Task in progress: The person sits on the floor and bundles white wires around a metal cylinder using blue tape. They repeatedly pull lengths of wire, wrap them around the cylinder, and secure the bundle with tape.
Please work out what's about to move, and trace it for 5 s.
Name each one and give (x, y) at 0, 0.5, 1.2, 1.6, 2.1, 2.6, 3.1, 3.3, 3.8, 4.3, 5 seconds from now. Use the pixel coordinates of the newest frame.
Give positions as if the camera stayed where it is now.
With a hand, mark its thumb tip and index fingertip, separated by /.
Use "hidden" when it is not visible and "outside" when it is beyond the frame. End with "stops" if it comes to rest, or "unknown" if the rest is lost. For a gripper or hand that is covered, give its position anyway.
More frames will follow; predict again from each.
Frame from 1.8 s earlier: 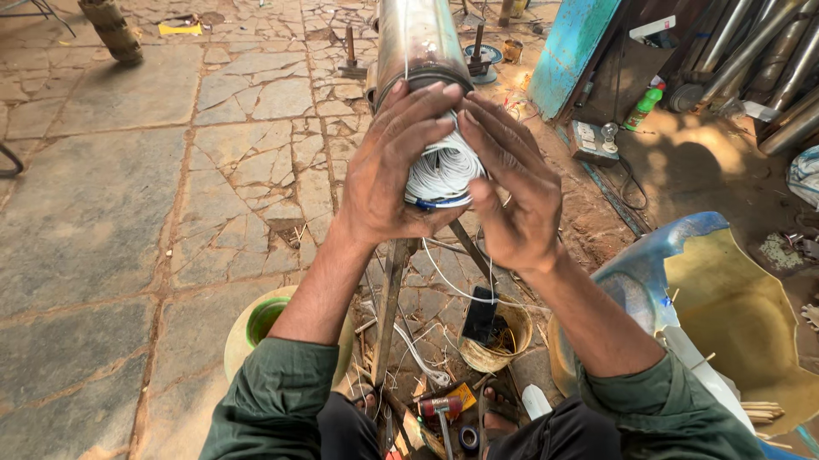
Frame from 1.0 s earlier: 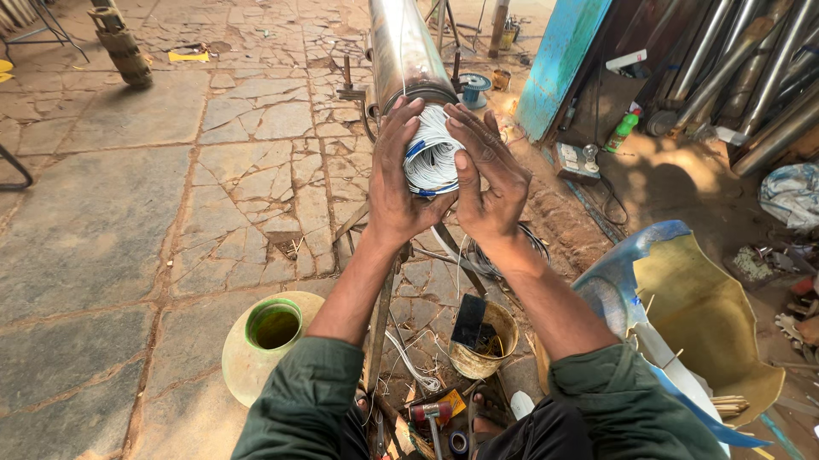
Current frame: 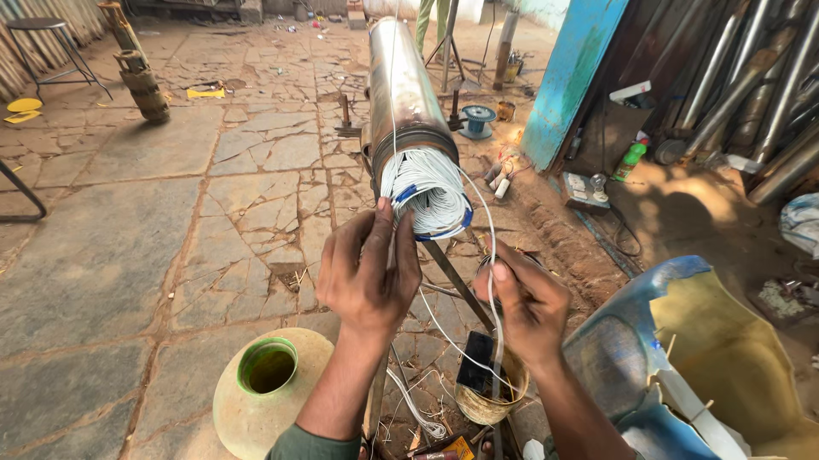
white lead wires of the winding: (493, 262) (535, 255) (550, 328) (503, 393) (523, 436) (527, 435) (514, 415) (550, 459) outside outside (589, 376)
left hand: (401, 211)/(386, 201) (386, 204)/(380, 200) (449, 337)/(470, 321) outside outside outside outside outside outside outside (469, 282)/(457, 280)
right hand: (497, 274)/(492, 247) (555, 285)/(561, 262) outside outside (351, 83)/(391, 58) (354, 258)/(347, 249) outside outside outside outside outside

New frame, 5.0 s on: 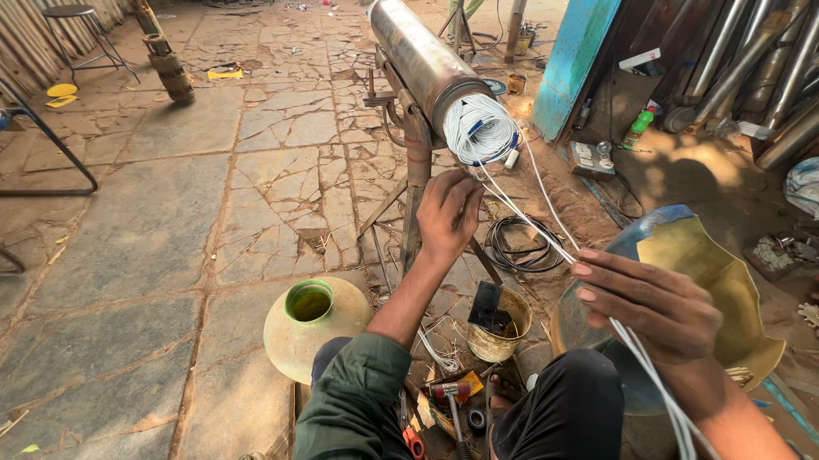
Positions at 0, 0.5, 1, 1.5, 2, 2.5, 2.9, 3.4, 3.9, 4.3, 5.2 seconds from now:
white lead wires of the winding: (567, 257) (600, 224) (574, 236) (568, 105) (593, 103) (588, 115) (555, 106) (569, 135) (555, 137) (556, 138) (573, 139)
left hand: (481, 187)/(473, 182) (448, 172)/(449, 164) (438, 164)/(434, 155) (451, 147)/(449, 139) (472, 129)/(474, 122) (481, 123)/(496, 108) (471, 123)/(485, 105) (460, 125)/(493, 112) (455, 128)/(489, 117) (453, 130)/(493, 119) (461, 128)/(493, 112)
right hand: (583, 310)/(585, 287) (609, 226)/(610, 205) (541, 173)/(531, 156) (494, 130)/(493, 117) (545, 105)/(534, 105) (528, 154)/(518, 144) (508, 175)/(506, 148) (495, 199)/(492, 165) (503, 188)/(492, 170) (482, 188)/(492, 154) (540, 130)/(523, 119)

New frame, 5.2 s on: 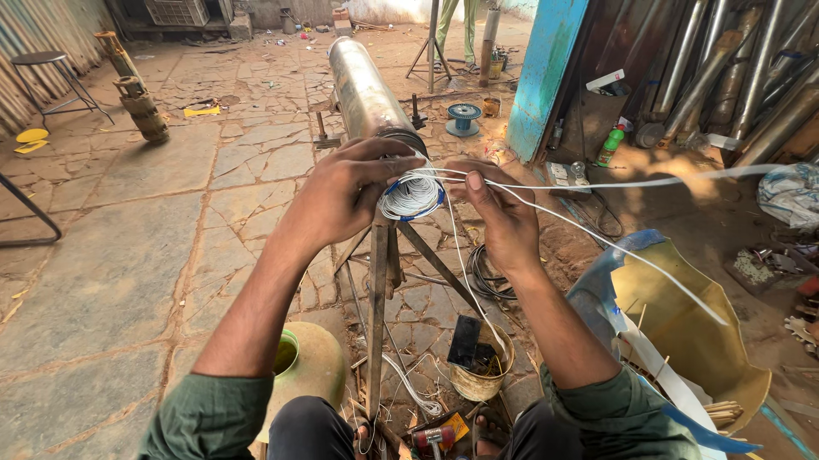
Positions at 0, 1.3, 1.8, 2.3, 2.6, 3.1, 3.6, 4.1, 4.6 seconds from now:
white lead wires of the winding: (512, 188) (483, 219) (487, 227) (487, 228) (486, 221) (473, 218) (449, 208) (465, 220) (471, 215)
left hand: (387, 182)/(419, 164) (454, 306)/(476, 268) (428, 283)/(425, 270) (384, 265)/(383, 252) (358, 254)/(361, 246) (335, 270)/(354, 249) (315, 262)/(341, 248) (358, 363)/(374, 329) (363, 234)/(353, 214)
right hand: (474, 180)/(457, 166) (491, 289)/(489, 261) (447, 225)/(454, 194) (420, 218)/(440, 177) (425, 211)/(444, 171) (422, 213)/(443, 171) (390, 221)/(438, 176) (396, 216)/(443, 175) (396, 211)/(433, 174)

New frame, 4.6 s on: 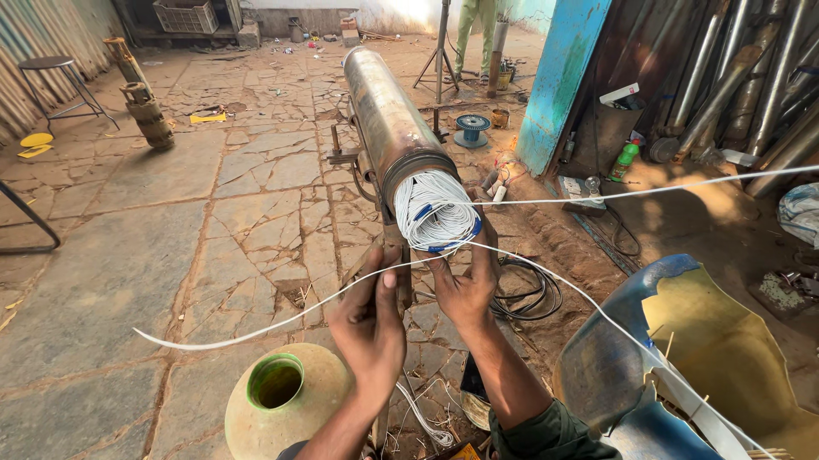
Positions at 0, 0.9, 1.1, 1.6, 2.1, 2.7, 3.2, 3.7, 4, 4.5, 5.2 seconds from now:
white lead wires of the winding: (512, 256) (500, 258) (502, 252) (516, 257) (528, 191) (504, 189) (516, 193) (529, 200) (541, 210) (535, 272) (548, 203)
left hand: (387, 274)/(375, 249) (390, 240)/(376, 217) (397, 238)/(392, 224) (415, 234)/(408, 203) (402, 246)/(410, 202) (399, 241)/(410, 199) (407, 228)/(409, 206) (439, 241)/(400, 194) (475, 246)/(441, 185) (429, 238)/(418, 191) (428, 222)/(442, 195)
right hand: (423, 246)/(469, 207) (439, 252)/(468, 209) (437, 250)/(470, 209) (438, 247)/(464, 210) (436, 256)/(480, 197) (448, 186)/(504, 92) (477, 200)/(484, 192) (475, 195)/(488, 188) (472, 208)/(483, 200) (474, 242)/(485, 238) (486, 201)/(495, 193)

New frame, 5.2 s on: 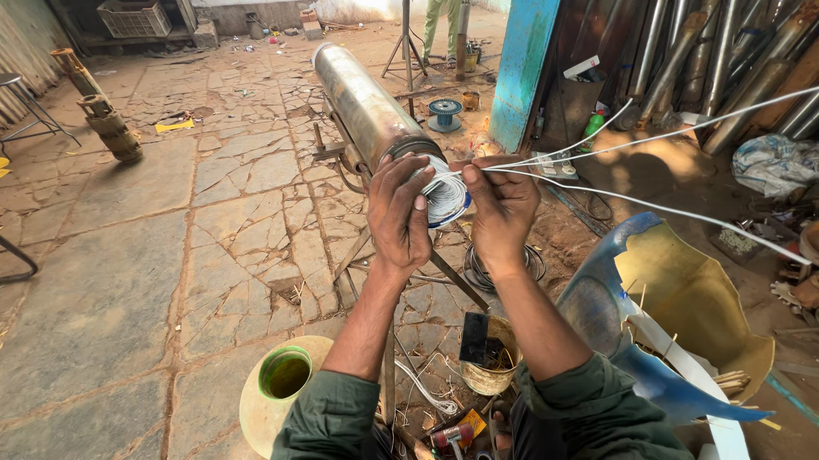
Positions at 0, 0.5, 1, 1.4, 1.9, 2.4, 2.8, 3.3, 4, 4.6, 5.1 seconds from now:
white lead wires of the winding: (525, 166) (529, 194) (535, 237) (524, 255) (519, 277) (530, 248) (530, 244) (511, 239) (521, 249) (523, 262) (517, 269)
left hand: (420, 192)/(431, 168) (449, 181)/(450, 167) (457, 180)/(458, 171) (460, 176)/(456, 168) (458, 169)/(461, 161) (457, 171)/(464, 161) (455, 175)/(464, 161) (453, 178)/(464, 162) stops
right hand: (470, 170)/(477, 162) (476, 187)/(483, 178) (479, 204)/(491, 209) (481, 216)/(476, 207) (478, 208)/(482, 197) (480, 203)/(487, 181) (472, 184)/(482, 168) (473, 193)/(484, 174) (475, 190)/(482, 171) (475, 187)/(486, 167) (481, 206)/(490, 189)

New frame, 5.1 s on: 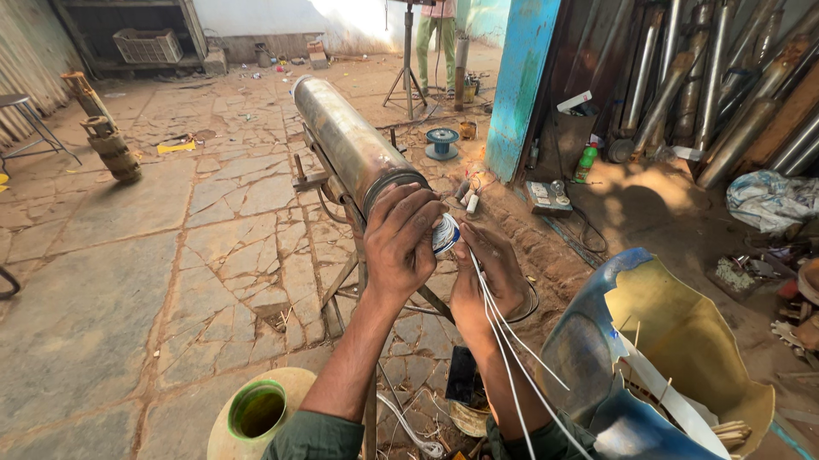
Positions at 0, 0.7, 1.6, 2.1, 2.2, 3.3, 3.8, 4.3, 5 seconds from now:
white lead wires of the winding: (493, 307) (502, 293) (493, 290) (495, 289) (496, 289) (497, 294) (488, 270) (489, 272) (467, 295)
left hand: (428, 219)/(440, 204) (436, 218)/(446, 200) (445, 212)/(448, 202) (443, 211)/(447, 199) (445, 210)/(449, 198) (411, 270)/(401, 254) (401, 249)/(396, 232) (409, 250)/(404, 235) (386, 248)/(384, 237)
right hand: (458, 242)/(467, 225) (445, 246)/(459, 223) (459, 248)/(463, 231) (455, 254)/(458, 236) (456, 252)/(463, 231) (461, 250)/(485, 210) (432, 259)/(465, 197) (421, 255)/(462, 202) (423, 258)/(453, 205)

